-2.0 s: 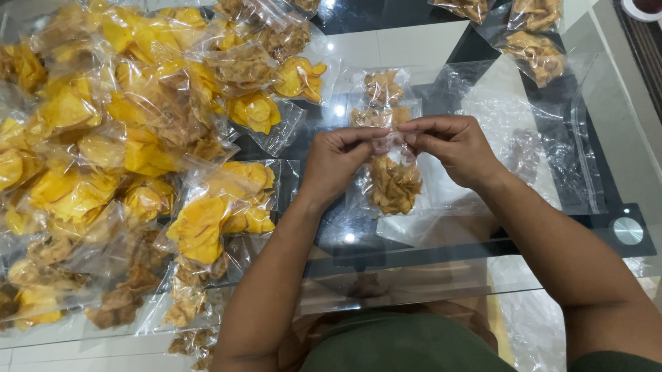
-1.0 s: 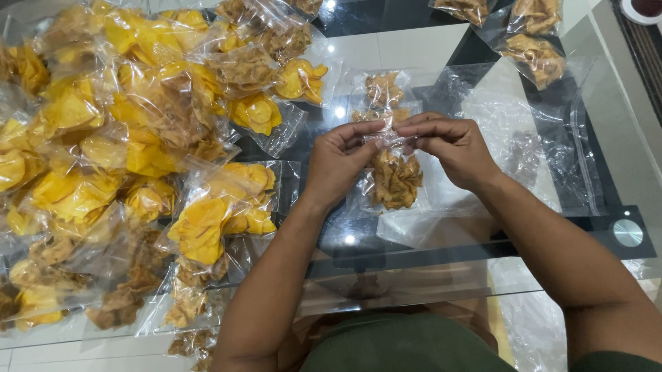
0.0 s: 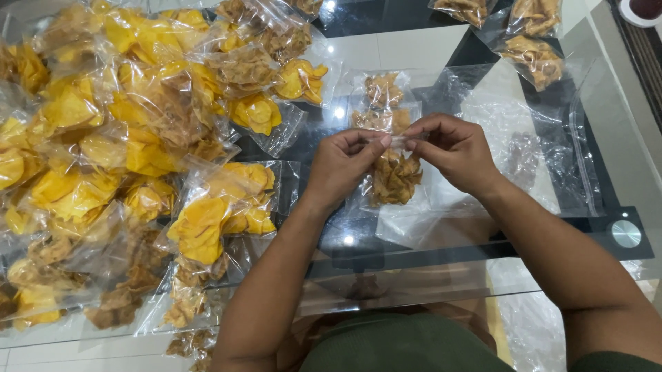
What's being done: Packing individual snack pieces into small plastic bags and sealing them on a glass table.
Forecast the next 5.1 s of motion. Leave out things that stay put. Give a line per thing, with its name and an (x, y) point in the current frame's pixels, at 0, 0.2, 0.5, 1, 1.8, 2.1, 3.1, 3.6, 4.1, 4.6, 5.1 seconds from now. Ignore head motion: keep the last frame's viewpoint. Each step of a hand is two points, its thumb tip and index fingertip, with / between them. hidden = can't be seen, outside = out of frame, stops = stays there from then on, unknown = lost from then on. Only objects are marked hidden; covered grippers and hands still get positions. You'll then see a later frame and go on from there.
small clear bag of brown chips: (395, 174) (393, 174) (388, 147) (361, 120) (397, 117) (396, 120) (531, 56) (615, 140) (557, 181) (505, 163) (456, 145)
large clear zip bag: (481, 141) (481, 141) (481, 141) (481, 141) (481, 141) (481, 141) (481, 141) (481, 141) (474, 153) (471, 163) (464, 163)
left hand: (387, 141)/(386, 133) (386, 143)/(386, 132) (378, 136)/(373, 114) (406, 150)/(418, 122) (398, 157)/(391, 120) (377, 130)/(361, 105) (362, 128)/(357, 117) (453, 172)/(447, 162) (538, 199)/(537, 162) (528, 201)/(536, 188) (538, 211)/(551, 189)
right hand: (403, 147)/(404, 134) (404, 146)/(403, 137) (418, 140)/(422, 114) (421, 138)/(404, 134) (433, 114)/(420, 100) (440, 114)/(440, 92) (550, 79)/(562, 71) (634, 151)/(656, 155) (583, 184)/(587, 184) (535, 194)/(535, 180) (494, 163)/(481, 153)

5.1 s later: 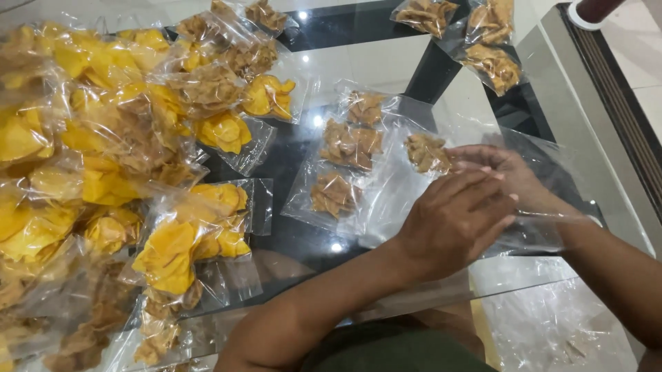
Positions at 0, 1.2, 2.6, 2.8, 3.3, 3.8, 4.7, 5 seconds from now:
small clear bag of brown chips: (427, 154) (421, 120) (391, 110) stops
small clear bag of brown chips: (490, 21) (490, 21) (490, 21) (490, 21) (490, 21) (493, 18) (364, 164) (361, 200)
left hand: (507, 217)/(516, 194) (384, 135)/(357, 102) (400, 152)/(389, 117) (399, 147)/(388, 111) (354, 161)/(347, 178) (312, 170)/(330, 160) (332, 158)/(310, 130) (334, 155)/(335, 154)
right hand: (464, 169)/(452, 160) (444, 152)/(445, 120) (467, 145)/(467, 108) (543, 123)/(553, 87) (519, 11)/(527, 5) (497, 19)/(503, 30) (368, 178)/(384, 142) (367, 185)/(371, 142)

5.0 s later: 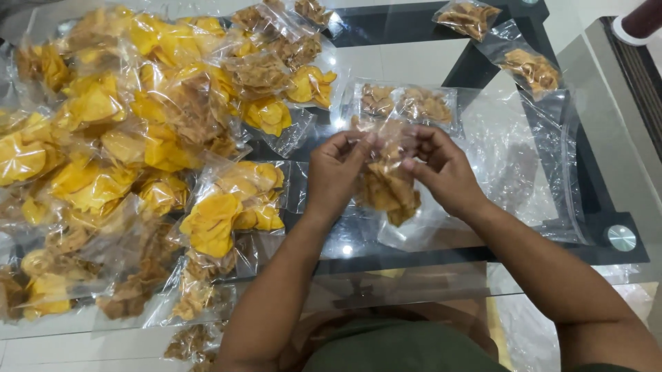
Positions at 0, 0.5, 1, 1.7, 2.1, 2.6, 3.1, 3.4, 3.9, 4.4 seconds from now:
small clear bag of brown chips: (391, 184) (396, 199) (397, 198) (391, 199) (390, 199) (389, 198) (389, 197) (389, 197) (390, 199) (385, 197)
left hand: (372, 136)/(372, 136) (382, 142)/(381, 138) (372, 142)/(364, 137) (383, 159)/(381, 126) (383, 162)/(383, 138) (388, 162)/(386, 150) (386, 153)/(364, 146) (380, 149)/(366, 148) (376, 152)/(376, 150) (375, 169)/(369, 133)
right hand: (398, 170)/(406, 130) (415, 149)/(412, 143) (421, 145)/(433, 137) (413, 159)/(417, 132) (415, 158)/(414, 138) (416, 158)/(414, 148) (419, 154)/(430, 139) (422, 151)/(417, 146) (416, 168)/(409, 146) (416, 188)/(412, 151)

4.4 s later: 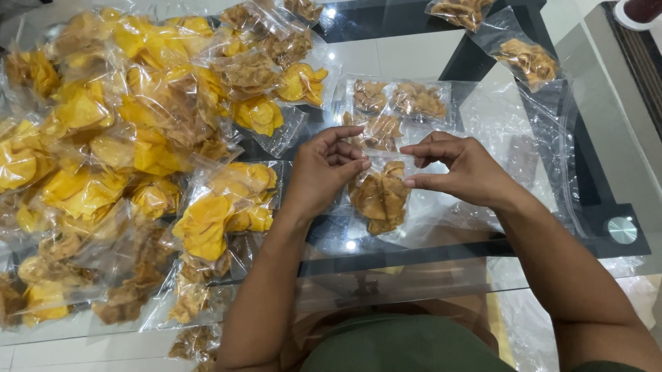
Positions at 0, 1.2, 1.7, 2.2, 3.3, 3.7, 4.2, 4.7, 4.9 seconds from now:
small clear bag of brown chips: (379, 195) (371, 217) (466, 91) (642, 144) (489, 151) (456, 142) (450, 131) (450, 127) (449, 116)
left hand: (367, 166)/(361, 130) (388, 170)/(386, 170) (342, 133)/(343, 123) (395, 179)/(376, 130) (396, 182)/(374, 126) (396, 185)/(376, 124) (412, 188)/(392, 124) (447, 218)/(437, 157) (446, 218)/(437, 155)
right hand: (409, 185)/(405, 148) (400, 191)/(394, 187) (531, 95)/(523, 101) outside (536, 156)/(531, 162) (494, 157)/(493, 159) (483, 147)/(480, 148) (478, 138)/(475, 135) (502, 139)/(493, 132)

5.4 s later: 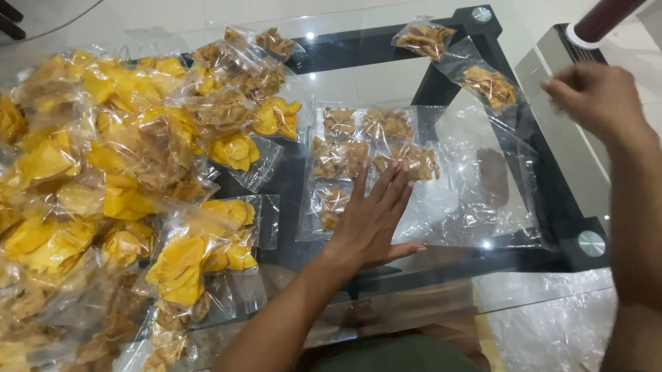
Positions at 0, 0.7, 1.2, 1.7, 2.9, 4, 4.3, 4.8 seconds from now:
small clear bag of golden-brown chips: (488, 88) (526, 75) (517, 71) (356, 227) (368, 227) (369, 223) (367, 222) (367, 218)
left hand: (427, 249)/(413, 182) (427, 242)/(413, 180) (441, 218)/(420, 156) (341, 172)/(343, 170) (336, 181)/(345, 173) (355, 196)/(351, 187) (358, 193)/(352, 182) (338, 187)/(347, 176)
right hand: (540, 89)/(546, 97) (500, 94)/(530, 83) (523, 59)/(551, 43) (360, 220)/(363, 183) (400, 174)/(399, 167) (387, 185)/(384, 179) (393, 186)/(392, 168) (399, 175)/(386, 168)

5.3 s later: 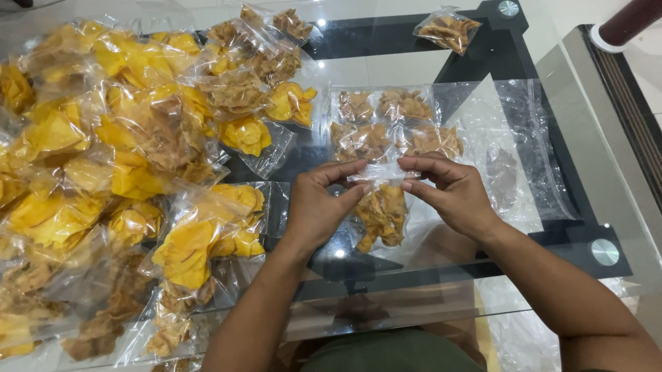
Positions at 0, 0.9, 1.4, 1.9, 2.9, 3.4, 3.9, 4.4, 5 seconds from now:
small clear bag of golden-brown chips: (382, 210) (383, 210) (385, 212) (383, 209) (379, 205) (371, 216) (371, 233) (473, 112) (586, 133)
left hand: (369, 192)/(366, 162) (372, 181)/(367, 157) (370, 189)/(366, 162) (365, 184)/(363, 176) (367, 175)/(352, 160) (374, 178)/(362, 163) (385, 197)/(372, 197) (334, 153)/(326, 145) (371, 181)/(340, 134)
right hand: (401, 189)/(401, 161) (406, 183)/(407, 159) (406, 181)/(406, 157) (407, 178)/(403, 169) (403, 189)/(400, 162) (392, 210)/(389, 198) (388, 224)/(386, 215) (509, 126)/(506, 133) (621, 135)/(617, 145)

